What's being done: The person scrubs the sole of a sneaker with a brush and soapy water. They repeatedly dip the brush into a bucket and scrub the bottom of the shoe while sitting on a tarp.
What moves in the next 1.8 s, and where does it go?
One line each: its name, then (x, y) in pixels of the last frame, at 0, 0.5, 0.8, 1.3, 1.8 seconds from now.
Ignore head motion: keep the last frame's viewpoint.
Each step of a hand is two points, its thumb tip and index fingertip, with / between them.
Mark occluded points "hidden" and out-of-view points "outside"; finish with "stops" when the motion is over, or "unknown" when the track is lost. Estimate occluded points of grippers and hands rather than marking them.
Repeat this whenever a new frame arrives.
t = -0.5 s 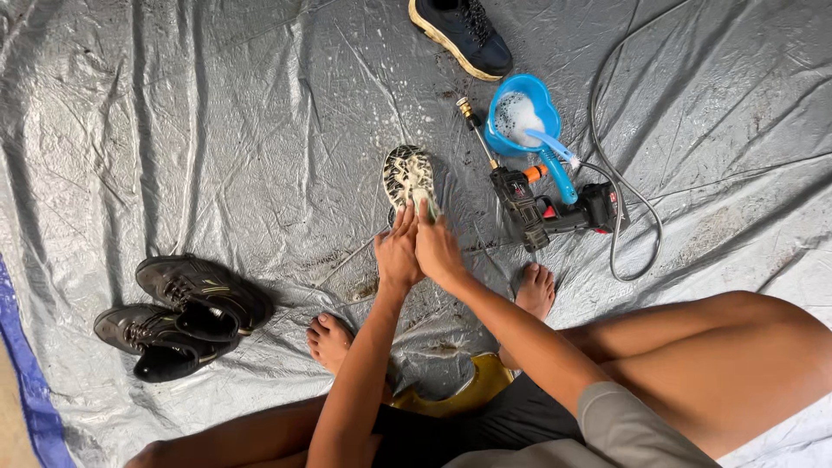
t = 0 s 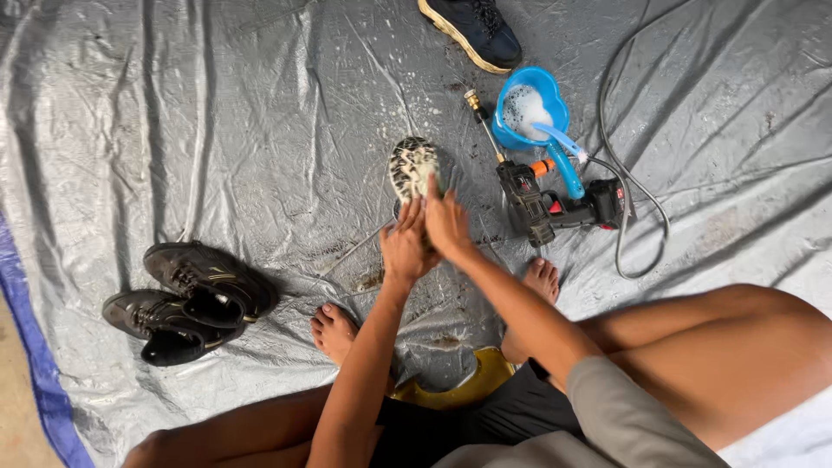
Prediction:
small green scrub brush: (432, 183) (427, 156) (423, 177) (421, 169) (409, 157)
right hand: (429, 207)/(431, 171) (426, 181)/(422, 148) (422, 199)/(423, 167) (415, 189)/(414, 161) (411, 172)/(403, 147)

